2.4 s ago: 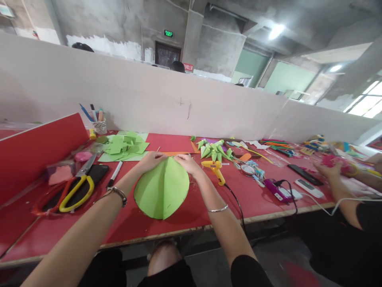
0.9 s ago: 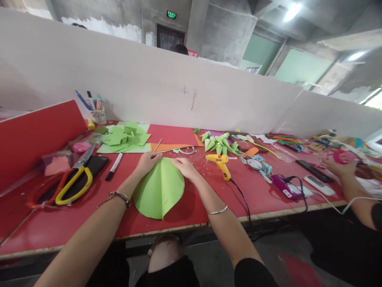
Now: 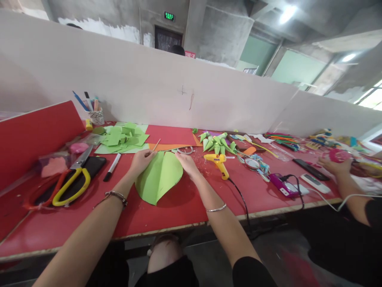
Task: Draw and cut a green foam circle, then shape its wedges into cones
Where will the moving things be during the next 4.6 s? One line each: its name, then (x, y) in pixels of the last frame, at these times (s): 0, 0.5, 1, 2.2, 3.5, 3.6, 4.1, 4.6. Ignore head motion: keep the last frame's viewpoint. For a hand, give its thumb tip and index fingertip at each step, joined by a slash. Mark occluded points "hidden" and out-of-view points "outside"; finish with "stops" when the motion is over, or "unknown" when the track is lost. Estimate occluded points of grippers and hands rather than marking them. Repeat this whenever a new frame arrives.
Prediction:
green paper half-circle: (171, 175) (171, 171) (171, 171) (172, 170) (175, 164) stops
green paper half-circle: (149, 177) (147, 174) (148, 175) (150, 176) (155, 169) stops
left hand: (157, 153)/(153, 159) (151, 149)/(148, 156) (152, 149)/(149, 156) (146, 147)/(147, 152) (151, 150)/(150, 153) (150, 150)/(150, 152) (149, 149)/(149, 152) (147, 149)/(147, 150)
right hand: (176, 154)/(174, 162) (175, 156)/(175, 163) (176, 156)/(175, 161) (177, 156)/(176, 159) (183, 150)/(186, 158) stops

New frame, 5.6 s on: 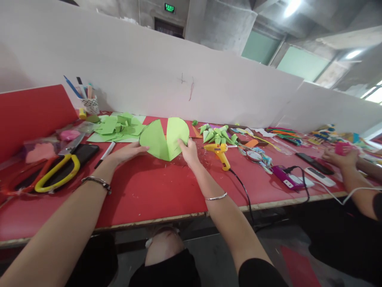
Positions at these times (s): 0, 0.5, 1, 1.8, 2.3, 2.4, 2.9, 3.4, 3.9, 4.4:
green paper half-circle: (177, 137) (172, 137) (177, 132) (169, 134) (169, 148) (168, 152) (168, 157) (172, 156) (170, 156) (168, 158)
green paper half-circle: (154, 140) (148, 133) (134, 121) (133, 140) stops
left hand: (150, 146)/(151, 144) (141, 133)/(142, 142) (130, 127)/(131, 137) (157, 147)/(158, 148) (154, 144)/(147, 150) (154, 146)/(150, 150) (159, 147)/(156, 153) (165, 150)/(165, 156) (170, 155)/(167, 162) (169, 153)/(166, 161)
right hand: (178, 140)/(177, 140) (180, 137)/(182, 147) (184, 135)/(186, 146) (172, 142)/(167, 144) (176, 140)/(167, 137) (175, 144)/(168, 140) (171, 143)/(171, 148) (172, 142)/(175, 145) (173, 141)/(172, 142) (169, 144)/(166, 143)

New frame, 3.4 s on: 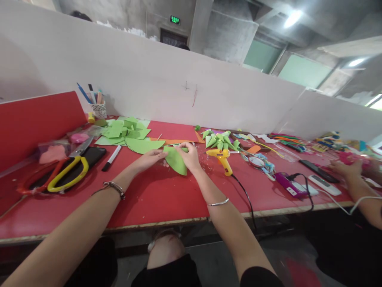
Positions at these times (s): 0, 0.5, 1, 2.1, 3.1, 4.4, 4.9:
green paper half-circle: (175, 160) (174, 160) (172, 162) (171, 156) (168, 155) stops
left hand: (170, 154)/(168, 160) (174, 159)/(171, 166) (173, 157)/(169, 165) (169, 153)/(165, 159) (169, 149)/(168, 158) (163, 143)/(167, 141) (168, 148)/(169, 148)
right hand: (176, 147)/(179, 149) (177, 146)/(176, 146) (173, 149)/(170, 148) (179, 144)/(177, 153) (177, 144)/(174, 155) (177, 144)/(168, 148) (176, 144)/(167, 149)

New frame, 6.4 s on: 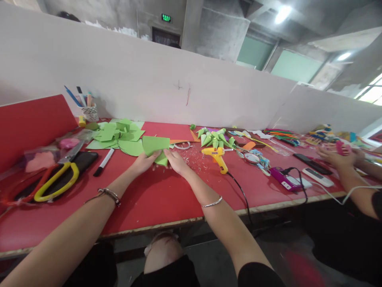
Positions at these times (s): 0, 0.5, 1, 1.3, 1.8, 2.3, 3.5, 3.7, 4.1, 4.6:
green paper half-circle: (158, 148) (153, 146) (158, 145) (156, 155) (158, 172) (157, 171) (157, 173) (156, 174) (157, 168) (160, 164)
left hand: (163, 151)/(160, 161) (160, 148)/(157, 157) (158, 148)/(156, 153) (143, 138)/(149, 138) (162, 155)/(160, 159) (160, 155)/(158, 159) (158, 159)/(160, 161) (158, 158)/(156, 162) (151, 156)/(150, 159) (154, 150)/(152, 160)
right hand: (163, 149)/(164, 164) (160, 153)/(165, 165) (171, 145)/(170, 153) (172, 150)/(174, 155) (165, 157)/(163, 160) (165, 159)/(166, 162) (161, 155)/(163, 161) (160, 155)/(162, 161) (164, 151)/(167, 158) (168, 149)/(166, 153)

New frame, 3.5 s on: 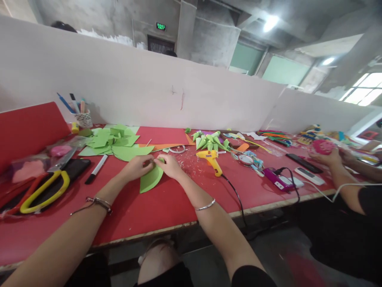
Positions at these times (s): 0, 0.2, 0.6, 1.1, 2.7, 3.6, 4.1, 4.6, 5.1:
green paper half-circle: (151, 178) (150, 179) (151, 173) (154, 169) (145, 169) (152, 160) (152, 164) (154, 160) (153, 157)
left hand: (152, 164)/(154, 166) (152, 163)/(151, 167) (145, 161)/(144, 164) (148, 155)/(146, 165) (142, 156)/(134, 163) (152, 162)/(139, 164) (154, 159)/(152, 164) (156, 163)/(152, 168) (153, 157)/(153, 163)
right hand: (155, 160)/(157, 165) (154, 160)/(156, 166) (158, 156)/(161, 162) (162, 153)/(161, 157) (167, 156)/(166, 158) (148, 174)/(153, 150) (147, 174)/(155, 159) (144, 172)/(152, 160) (147, 166)/(155, 159)

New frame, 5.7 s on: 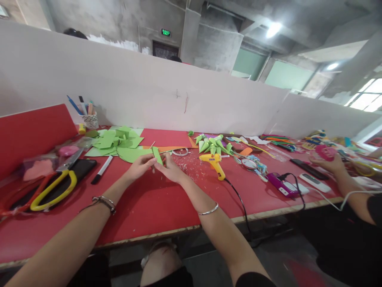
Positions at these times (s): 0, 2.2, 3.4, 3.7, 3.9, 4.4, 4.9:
left hand: (159, 159)/(158, 165) (158, 161)/(156, 168) (162, 170)/(162, 171) (163, 170)/(162, 171) (163, 170)/(163, 170) (162, 169)/(161, 172) (159, 168)/(162, 170)
right hand: (155, 164)/(160, 160) (152, 168)/(155, 170) (156, 162)/(158, 164) (157, 162)/(159, 165) (157, 162)/(160, 166) (157, 162)/(160, 165) (163, 159)/(160, 156)

